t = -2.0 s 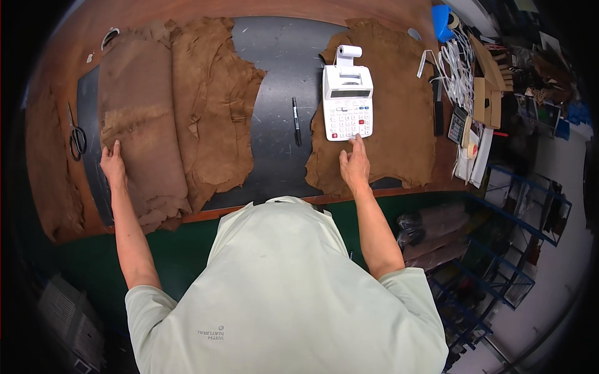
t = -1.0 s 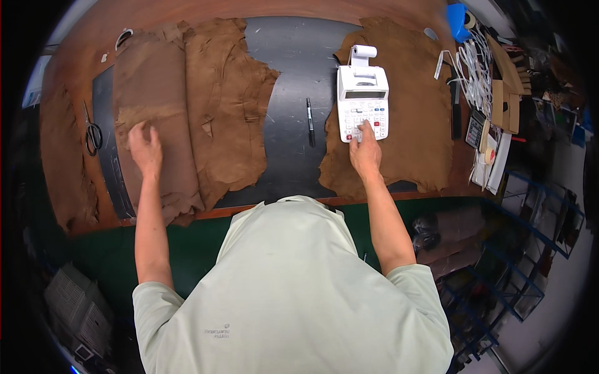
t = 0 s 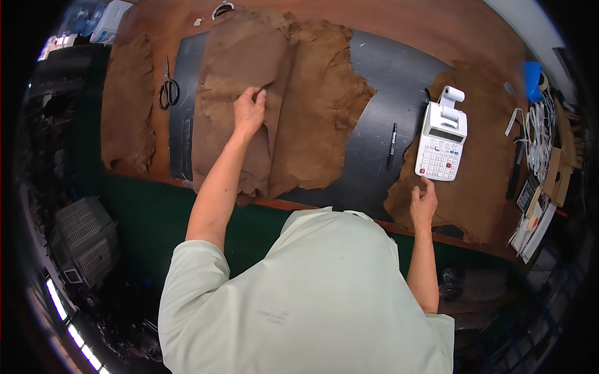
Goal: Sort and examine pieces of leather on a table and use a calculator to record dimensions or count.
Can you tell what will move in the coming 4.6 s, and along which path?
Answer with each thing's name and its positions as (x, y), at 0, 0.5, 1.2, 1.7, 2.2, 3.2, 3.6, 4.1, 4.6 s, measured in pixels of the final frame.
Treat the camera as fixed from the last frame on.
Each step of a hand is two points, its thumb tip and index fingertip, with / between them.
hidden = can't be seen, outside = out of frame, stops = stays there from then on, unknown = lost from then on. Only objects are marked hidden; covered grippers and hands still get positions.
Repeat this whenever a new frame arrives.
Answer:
brown leather hide: (256, 101) (248, 101) (239, 99) (237, 101) (245, 96) (245, 96) (245, 96) (245, 96) hidden
brown leather hide: (318, 108) (318, 108) (318, 108) (318, 108) (318, 108) (318, 108) (318, 108) (317, 110) (258, 112)
left hand: (263, 91)/(261, 94) (256, 97)/(249, 96) (256, 98)/(250, 93) (248, 101)/(251, 91) (253, 110)/(256, 95) unknown
right hand: (416, 188)/(422, 178) (417, 188)/(422, 179) (413, 189)/(416, 182) (422, 191)/(425, 183) (417, 188)/(428, 175) (419, 173)/(428, 162) (421, 171)/(427, 164) (326, 141)/(335, 141) (243, 143)/(252, 142)

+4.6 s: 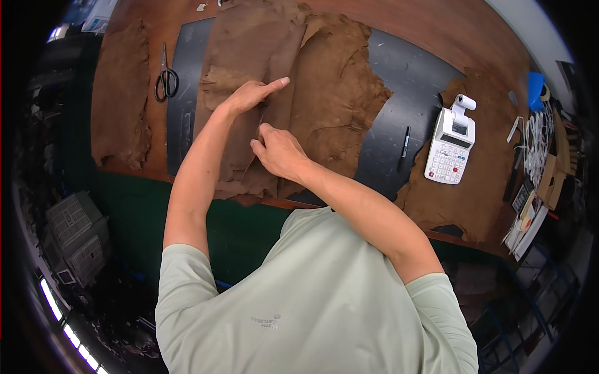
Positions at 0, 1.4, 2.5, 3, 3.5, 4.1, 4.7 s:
brown leather hide: (271, 108) (244, 93) (247, 87) (247, 87) (250, 88) (254, 95) (254, 95)
left hand: (282, 84)/(269, 97) (273, 103)/(260, 88) (248, 98)/(247, 87) (252, 103)/(251, 91) (254, 109)/(254, 92) (297, 113)/(289, 94) (334, 107)/(331, 103)
right hand: (256, 142)/(264, 141) (375, 186)/(375, 183) (428, 188)/(437, 180) (435, 184)/(442, 174) (436, 179)/(442, 169) (429, 187)/(436, 177) (401, 195)/(402, 186)

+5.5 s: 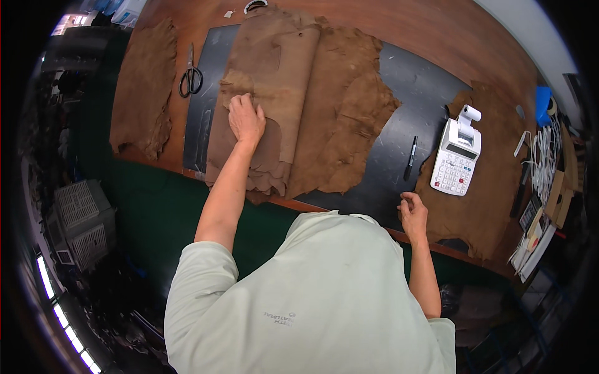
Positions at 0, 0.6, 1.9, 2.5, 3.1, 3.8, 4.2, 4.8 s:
brown leather hide: (343, 114) (343, 114) (343, 114) (343, 114) (343, 114) (322, 109) (273, 104) (270, 96)
left hand: (260, 105)/(252, 98) (322, 110)/(310, 85) (285, 94)/(267, 78) (328, 144)/(321, 119) (321, 139)/(318, 119) (303, 108)/(298, 109) (277, 114)/(270, 115) (292, 108)/(283, 96)
right hand: (404, 200)/(403, 194) (405, 199)/(404, 194) (431, 202)/(442, 191) (436, 199)/(447, 188) (437, 183)/(447, 172) (431, 198)/(437, 188) (415, 199)/(419, 190) (418, 202)/(421, 193)

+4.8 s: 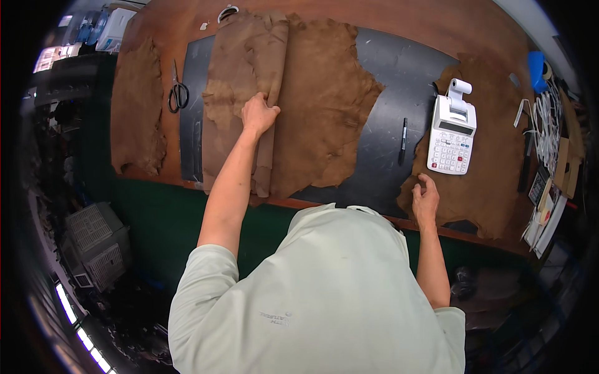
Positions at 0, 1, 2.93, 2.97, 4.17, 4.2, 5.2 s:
brown leather hide: (323, 108) (323, 108) (323, 108) (323, 108) (254, 106) (257, 105) (249, 97)
left hand: (276, 108)/(266, 98) (268, 111)/(267, 100) (300, 116)/(299, 102) (314, 120)/(312, 108) (226, 112)/(222, 112) (227, 112)/(223, 113) (276, 112)/(272, 94)
right hand: (418, 186)/(420, 176) (425, 184)/(427, 175) (449, 178)/(455, 168) (447, 178)/(454, 168) (416, 185)/(419, 175) stops

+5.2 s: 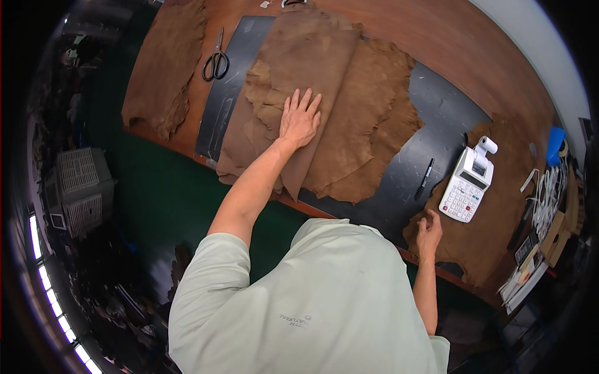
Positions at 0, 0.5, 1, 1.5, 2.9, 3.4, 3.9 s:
brown leather hide: (360, 117) (360, 117) (360, 117) (360, 117) (359, 117) (296, 96) (307, 93)
right hand: (424, 219)/(428, 211) (431, 218)/(443, 209) (440, 211)/(452, 203) (441, 220)/(452, 214) (429, 221)/(437, 214) (429, 218)/(436, 211) (434, 222)/(441, 214)

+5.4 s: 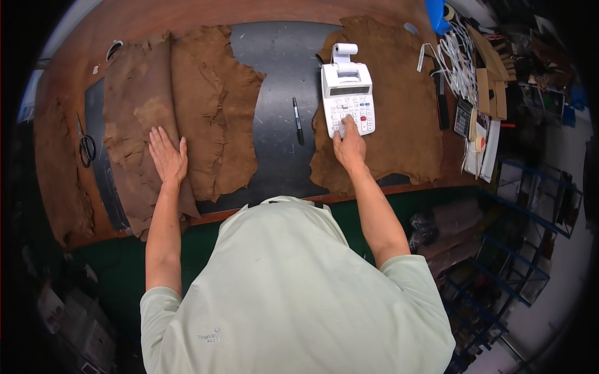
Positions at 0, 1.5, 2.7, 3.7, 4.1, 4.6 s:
brown leather hide: (200, 114) (150, 133) stops
left hand: (181, 138)/(158, 126) (146, 130)/(145, 133) (186, 142)/(162, 129) (223, 146)/(209, 132) (223, 136)/(218, 131) (227, 135)/(220, 132)
right hand: (338, 133)/(345, 119) (326, 153)/(329, 141) (337, 153)/(339, 142) (353, 140)/(362, 128) (347, 140)/(355, 127) (325, 150)/(330, 137)

